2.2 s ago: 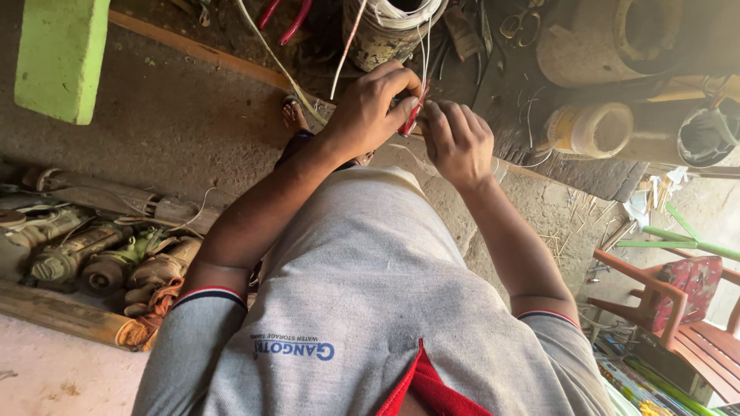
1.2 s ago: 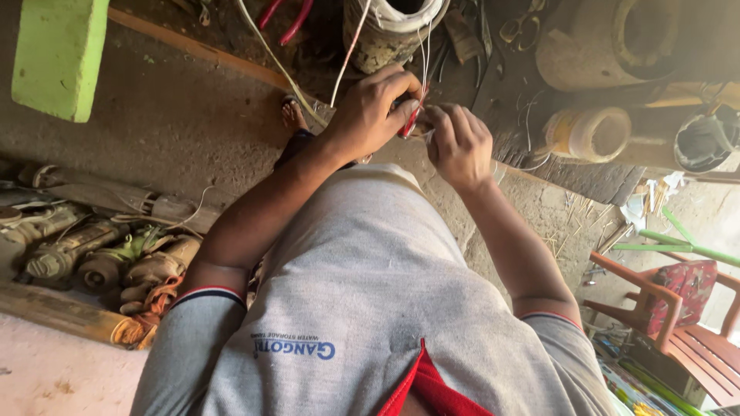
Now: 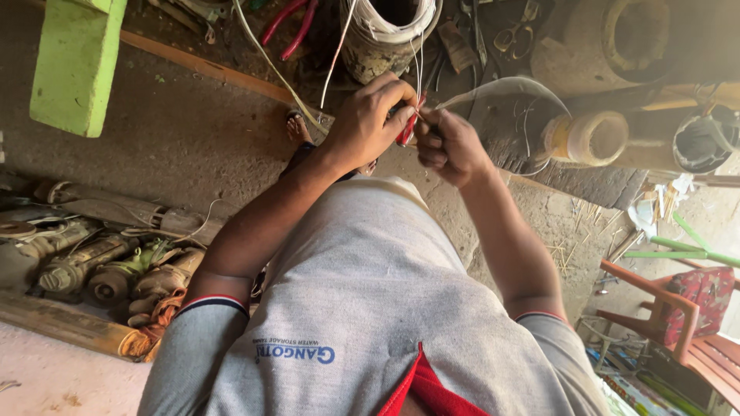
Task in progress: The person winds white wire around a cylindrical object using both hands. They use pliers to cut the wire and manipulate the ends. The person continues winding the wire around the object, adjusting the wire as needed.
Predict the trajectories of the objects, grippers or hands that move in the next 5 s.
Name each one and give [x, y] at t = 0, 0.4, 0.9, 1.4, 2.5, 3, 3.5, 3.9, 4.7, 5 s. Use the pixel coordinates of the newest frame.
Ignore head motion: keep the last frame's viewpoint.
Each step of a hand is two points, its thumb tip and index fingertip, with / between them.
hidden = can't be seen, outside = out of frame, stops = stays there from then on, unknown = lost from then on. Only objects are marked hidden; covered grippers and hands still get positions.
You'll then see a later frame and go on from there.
red-handled pliers: [296, 20] [296, 20] [296, 20] [296, 20] [320, 12] [314, 47] [323, 12] [291, 56] stops
dark metal scissors: [478, 44] [478, 44] [478, 44] [478, 44] [478, 44] [478, 44] [482, 41] [509, 55] [363, 145] [355, 147]
grey cable with coloured cores: [283, 81] [283, 84] [280, 80] [277, 90] [340, 63] [340, 63] [340, 63] [266, 76] [244, 108] [244, 112]
grey strip of cable sheath: [497, 86] [495, 90] [492, 96] [489, 102] [505, 80] [505, 80] [505, 80] [505, 80] hidden hidden
left hand: [412, 110]/[410, 103] [410, 112]/[409, 104] [410, 112]/[409, 104] [416, 113]/[407, 104] [316, 39]/[314, 26] [284, 79]/[283, 70] [327, 29]/[322, 16] [393, 148]/[392, 117] [339, 132]/[331, 135] [336, 134]/[329, 138]
right hand: [427, 111]/[422, 116] [421, 116]/[428, 116] [430, 112]/[431, 113] [416, 122]/[426, 119] [457, 142]/[459, 140] [467, 134]/[458, 137] [475, 79]/[481, 66] [501, 91]/[500, 75] [370, 162]/[372, 146] [366, 161]/[374, 152]

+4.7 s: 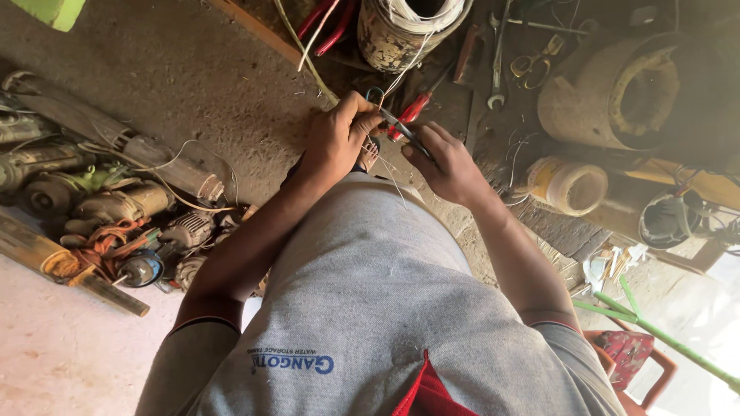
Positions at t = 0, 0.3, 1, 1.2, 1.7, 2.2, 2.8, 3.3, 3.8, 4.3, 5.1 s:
red-handled pliers: [331, 18] [331, 18] [331, 18] [331, 18] [370, 11] [384, 133] [509, 183] [470, 176] [471, 173] [470, 170] [485, 166]
dark metal scissors: [405, 132] [396, 133] [410, 135] [474, 148] [524, 88] [558, 99] stops
grey cable with coloured cores: [306, 60] [300, 65] [299, 52] [322, 40] [322, 40] [361, 27] stops
white winding wire leads: [405, 69] [405, 69] [405, 69] [405, 69] [405, 69] [473, 81] [482, 84] [492, 83] stops
grey strip of cable sheath: hidden hidden hidden [316, 89] [263, 23] hidden hidden hidden hidden hidden hidden
left hand: [380, 113]/[369, 113] [376, 114]/[366, 116] [377, 116]/[368, 114] [298, 19]/[299, 26] [378, 45]/[369, 2] [393, 131]/[404, 124] [476, 110]/[473, 122] [481, 117]/[474, 118] [485, 119]/[477, 118] [488, 123]/[479, 121] [473, 123]/[470, 120]
right hand: [403, 151]/[408, 136] [399, 149]/[407, 142] [405, 143]/[413, 139] [459, 145]/[467, 148] [502, 114]/[522, 94] [430, 157]/[455, 112] [496, 212]/[519, 185] [472, 193]/[486, 172] [471, 187]/[470, 180] [472, 191]/[488, 170] [480, 190]/[509, 167]

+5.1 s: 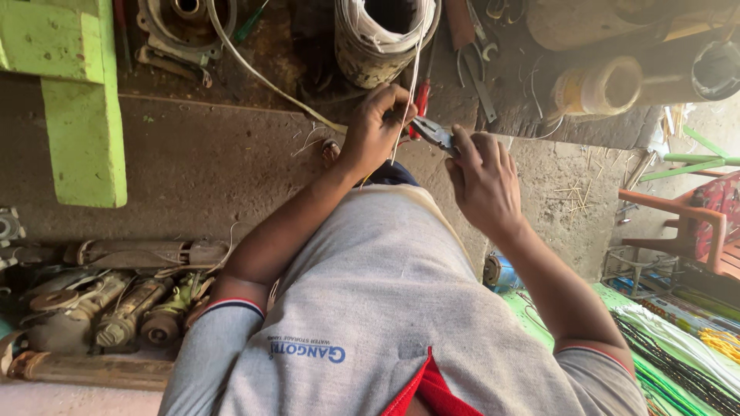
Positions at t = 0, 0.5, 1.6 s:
red-handled pliers: [446, 142] [448, 147] [438, 170]
right hand: [452, 167]/[463, 137] [457, 173]/[468, 144] [449, 174]/[441, 191]

